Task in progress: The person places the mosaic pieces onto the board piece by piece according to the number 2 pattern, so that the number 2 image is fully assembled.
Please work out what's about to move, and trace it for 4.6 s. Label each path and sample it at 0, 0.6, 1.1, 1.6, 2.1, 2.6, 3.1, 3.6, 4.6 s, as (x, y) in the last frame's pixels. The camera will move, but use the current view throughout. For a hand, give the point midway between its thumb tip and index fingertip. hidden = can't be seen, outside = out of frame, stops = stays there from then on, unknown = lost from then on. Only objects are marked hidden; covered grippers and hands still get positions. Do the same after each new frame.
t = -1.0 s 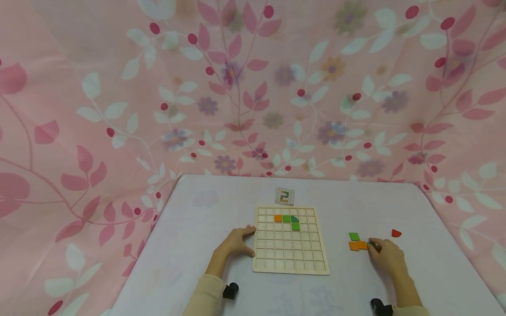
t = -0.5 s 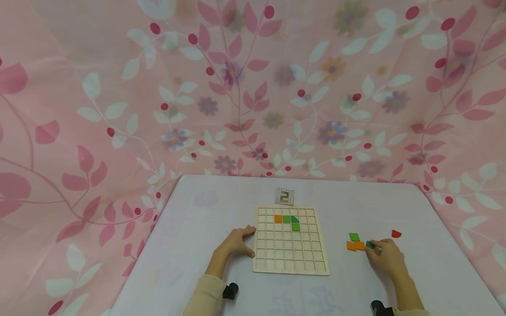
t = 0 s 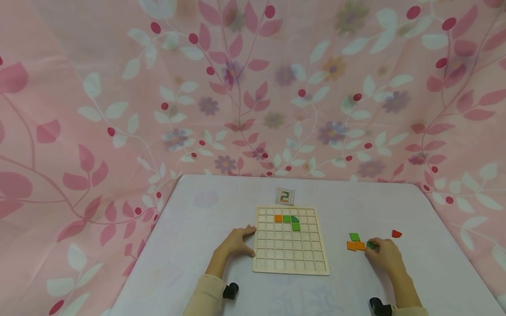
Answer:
dark green quarter-circle tile: (370, 245) (372, 244) (328, 234) (298, 234) stops
right hand: (369, 248) (372, 247) (328, 237) (296, 236) (292, 237) (292, 237) (294, 238) (322, 237) (377, 252)

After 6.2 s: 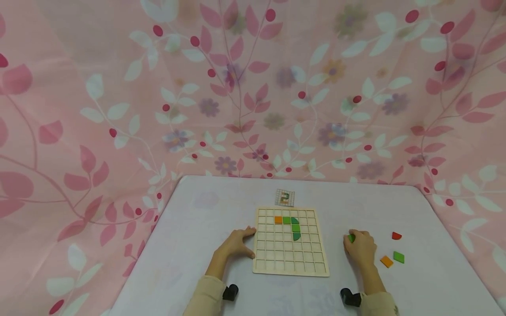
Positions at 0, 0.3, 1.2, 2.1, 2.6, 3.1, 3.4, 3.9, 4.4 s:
light green square tile: (353, 238) (352, 238) (302, 231) (288, 236) stops
right hand: (349, 237) (353, 240) (302, 234) (285, 239) (284, 237) (313, 229) (347, 228) (389, 228) (403, 234)

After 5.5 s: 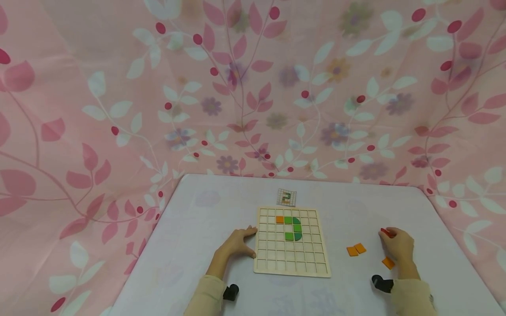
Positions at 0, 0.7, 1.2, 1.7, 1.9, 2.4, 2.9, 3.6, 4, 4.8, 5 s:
red quarter-circle tile: (387, 233) (357, 229) (342, 229) (341, 229) (342, 229) (341, 228) (341, 230) (340, 229) (340, 231) (284, 235) (280, 237)
right hand: (384, 233) (353, 231) (342, 230) (342, 229) (340, 229) (340, 230) (340, 232) (341, 234) (340, 234) (285, 238) (280, 241)

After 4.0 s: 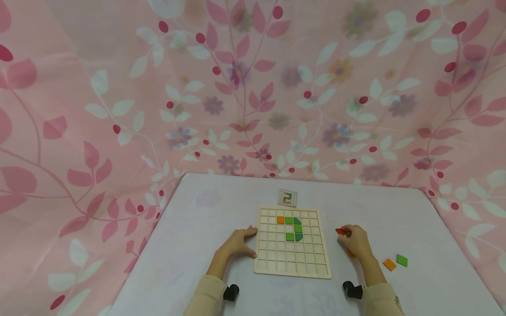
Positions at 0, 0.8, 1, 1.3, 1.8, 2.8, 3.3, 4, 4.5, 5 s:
red quarter-circle tile: (341, 232) (285, 235) (281, 238) stops
right hand: (341, 235) (286, 239) (280, 241) (277, 241) (276, 238) (284, 242) (277, 239) (279, 240) (304, 238) (378, 242)

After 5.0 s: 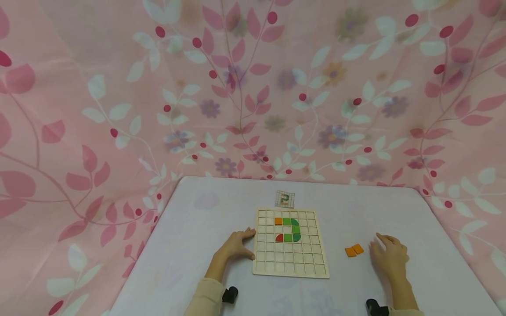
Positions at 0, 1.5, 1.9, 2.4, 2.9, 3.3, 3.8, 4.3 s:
light green square tile: hidden (391, 254) (386, 252) (334, 231) (294, 233) (278, 239) (278, 242) (277, 247)
right hand: (374, 241) (395, 258) (387, 256) (334, 235) (293, 236) (276, 241) (274, 243) (273, 248)

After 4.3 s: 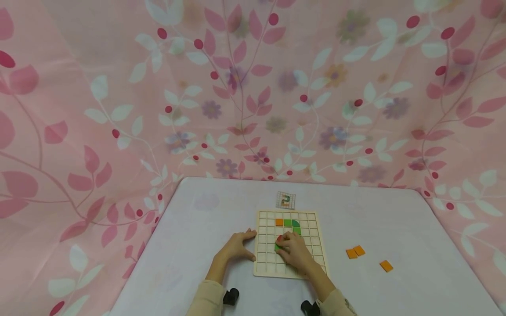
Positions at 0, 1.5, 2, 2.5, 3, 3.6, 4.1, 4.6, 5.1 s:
right hand: (274, 249) (276, 247) (277, 250) (275, 248) (276, 248) (283, 253) (338, 243) (348, 254) (349, 258)

